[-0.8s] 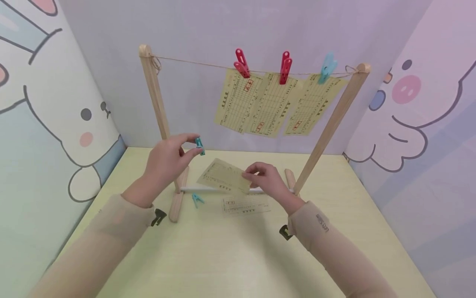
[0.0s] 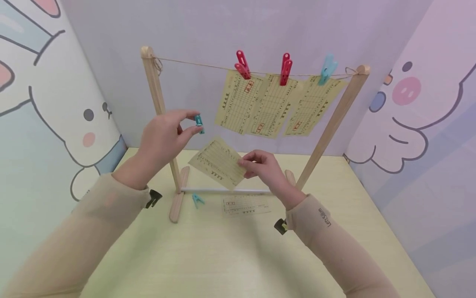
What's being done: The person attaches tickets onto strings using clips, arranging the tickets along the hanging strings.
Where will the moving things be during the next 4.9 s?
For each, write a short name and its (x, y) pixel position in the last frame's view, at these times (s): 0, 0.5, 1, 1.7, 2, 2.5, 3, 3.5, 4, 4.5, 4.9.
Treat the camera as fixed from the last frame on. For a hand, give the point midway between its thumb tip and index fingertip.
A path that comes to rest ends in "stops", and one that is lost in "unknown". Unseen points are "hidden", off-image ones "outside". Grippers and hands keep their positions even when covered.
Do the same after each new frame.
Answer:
teal clothespin: (199, 123) (199, 110) (199, 93) (195, 72) (195, 65) (198, 57) (200, 52) (203, 53) (209, 63) stops
yellow paper ticket: (219, 163) (220, 149) (218, 137) (218, 118) (216, 114) (218, 108) (213, 108) (210, 108) (212, 103) stops
left hand: (198, 122) (197, 106) (196, 86) (190, 63) (189, 54) (192, 44) (192, 38) (194, 38) (203, 50) (206, 52) (207, 52)
right hand: (240, 163) (241, 150) (239, 139) (240, 126) (237, 121) (234, 114) (226, 114) (223, 112) stops

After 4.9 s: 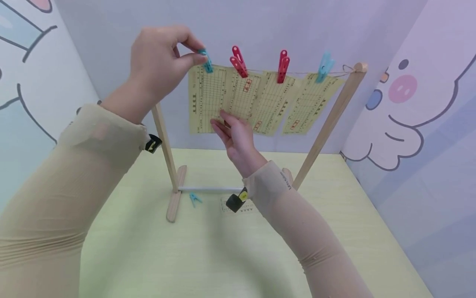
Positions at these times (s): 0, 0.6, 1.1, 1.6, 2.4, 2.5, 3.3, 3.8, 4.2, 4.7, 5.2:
left hand: (203, 49) (205, 48) (207, 47) (207, 44) (204, 44) (202, 42) (184, 74) (168, 112) (171, 132) (178, 150) (182, 166)
right hand: (220, 108) (222, 109) (221, 110) (221, 114) (225, 122) (226, 124) (245, 142) (254, 154) (261, 161) (264, 172) (264, 180)

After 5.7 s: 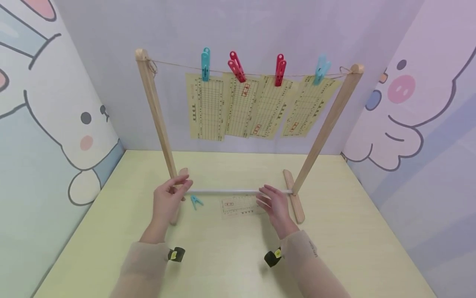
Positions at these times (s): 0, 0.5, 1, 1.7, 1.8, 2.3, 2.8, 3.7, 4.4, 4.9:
light blue clothespin: (196, 201) (196, 201) (196, 201) (197, 204) (197, 204) (199, 206) (202, 212) (202, 212) stops
yellow paper ticket with red stamp: (244, 206) (244, 206) (244, 206) (242, 206) (242, 207) (241, 213) (238, 219) stops
left hand: (187, 180) (196, 194) (201, 201) (200, 205) (200, 206) (202, 210) (201, 215) (205, 213) (208, 215) (205, 219)
right hand: (265, 188) (265, 194) (263, 199) (262, 202) (262, 202) (262, 207) (261, 214) (257, 206) (252, 209) (253, 211)

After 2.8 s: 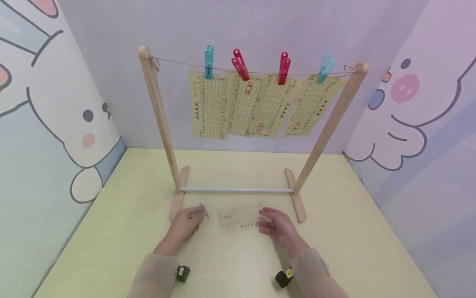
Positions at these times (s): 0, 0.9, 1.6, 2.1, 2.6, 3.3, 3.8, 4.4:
light blue clothespin: (204, 210) (205, 210) (208, 210) (208, 211) (208, 209) (207, 207) (206, 202) (200, 194)
left hand: (203, 213) (207, 212) (210, 214) (207, 217) (205, 216) (203, 210) (202, 203) (196, 194)
right hand: (263, 213) (258, 205) (254, 207) (254, 210) (254, 212) (252, 215) stops

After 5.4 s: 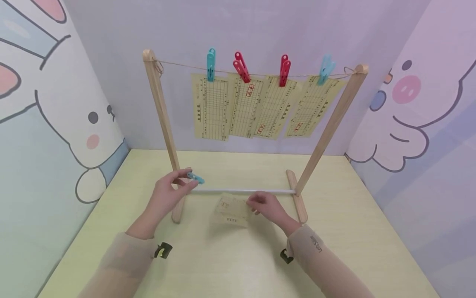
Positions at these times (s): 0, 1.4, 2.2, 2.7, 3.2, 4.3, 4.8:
light blue clothespin: (195, 178) (186, 130) (184, 97) (178, 71) (174, 54) (175, 60) (177, 62)
yellow paper ticket with red stamp: (233, 210) (219, 167) (214, 135) (208, 115) (196, 109) (187, 102) (186, 103)
left hand: (192, 177) (184, 130) (180, 93) (172, 65) (165, 45) stops
right hand: (248, 205) (238, 176) (233, 149) (225, 134) (213, 126) (202, 121) (201, 121)

